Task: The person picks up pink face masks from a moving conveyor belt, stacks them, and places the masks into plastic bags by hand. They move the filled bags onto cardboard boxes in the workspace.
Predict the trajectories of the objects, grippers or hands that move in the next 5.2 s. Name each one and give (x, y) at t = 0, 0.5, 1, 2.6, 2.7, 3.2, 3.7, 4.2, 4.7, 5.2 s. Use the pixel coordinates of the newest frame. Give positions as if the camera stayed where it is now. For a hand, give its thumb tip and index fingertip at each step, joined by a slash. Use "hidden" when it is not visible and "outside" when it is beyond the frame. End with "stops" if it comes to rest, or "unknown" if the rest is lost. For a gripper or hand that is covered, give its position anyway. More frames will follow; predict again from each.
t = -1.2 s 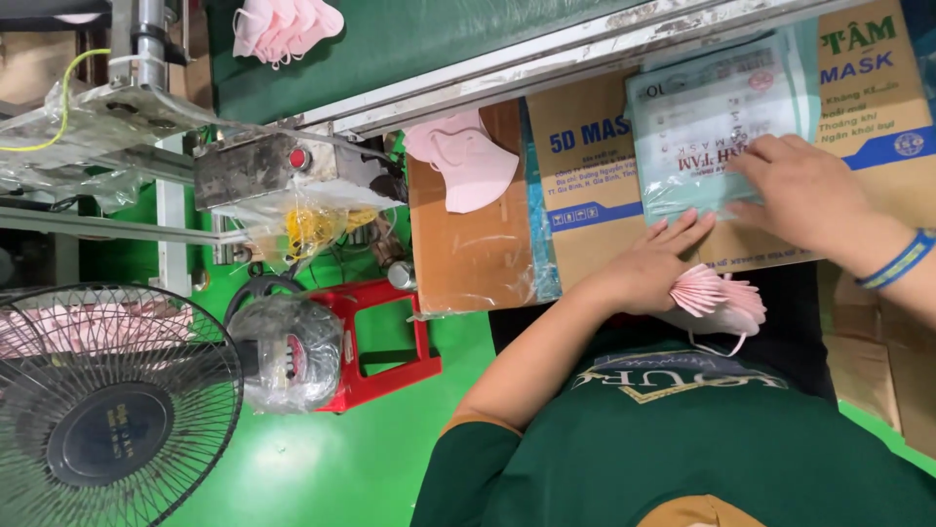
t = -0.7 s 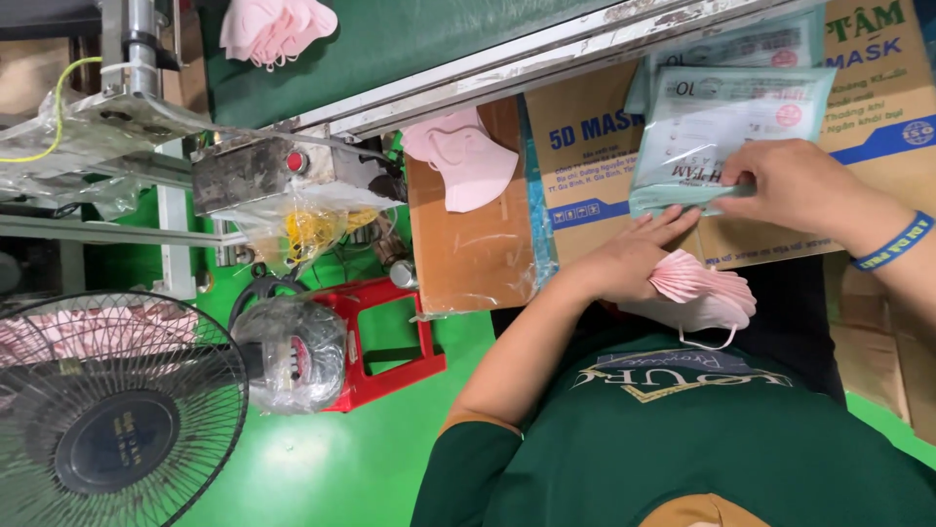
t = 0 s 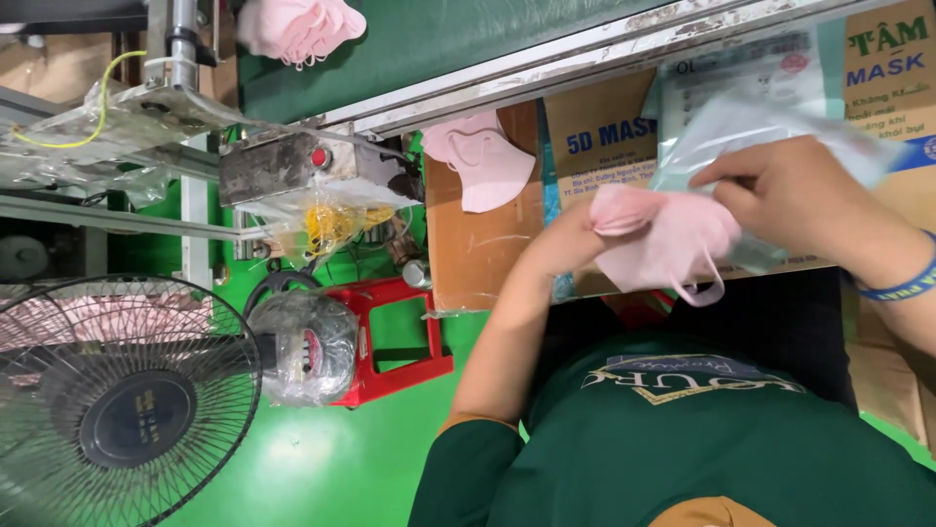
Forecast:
stack of pink face masks: (665, 234) (699, 156) (747, 277) hidden hidden outside hidden hidden hidden hidden
printed plastic mask bag: (775, 154) (748, 146) (715, 265) outside outside outside hidden hidden hidden hidden
stack of pink face masks: (298, 26) (298, 26) (298, 26) outside outside (644, 8) (645, 177) (587, 188) (567, 193) (613, 243)
single pink face mask: hidden hidden hidden hidden hidden hidden hidden (620, 266) (615, 297) hidden
left hand: (642, 245)/(656, 218) (657, 212)/(663, 189) (716, 286)/(711, 269) (433, 8)/outside outside (652, 90)/(629, 31) (629, 224)/(627, 174) (593, 216)/(592, 195) (578, 217)/(576, 198) (617, 281)/(612, 233)
right hand: (714, 192)/(695, 185) (663, 238)/(655, 187) (730, 264)/(711, 224) unknown

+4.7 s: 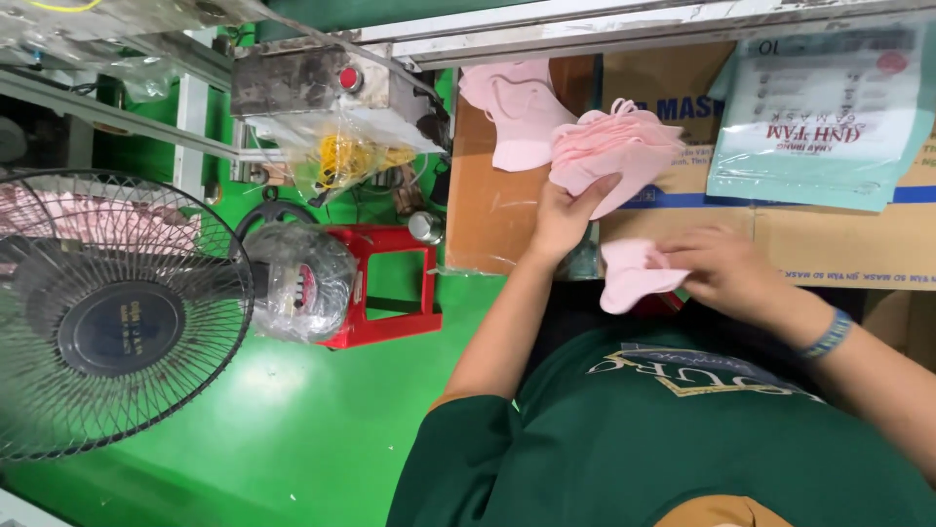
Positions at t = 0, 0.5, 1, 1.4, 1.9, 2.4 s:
stack of pink face masks: (614, 154) (675, 210) (659, 240) (716, 205) (648, 206) (776, 291)
left hand: (613, 184)/(614, 163) (650, 256)/(652, 204) (653, 253)/(649, 185) (667, 252)/(659, 159) (624, 212)/(614, 150) (733, 286)/(761, 252)
right hand: (676, 281)/(650, 264) (671, 240)/(713, 145) (673, 251)/(680, 165) (706, 242)/(695, 202) (803, 189)/(800, 158) (794, 175)/(785, 147)

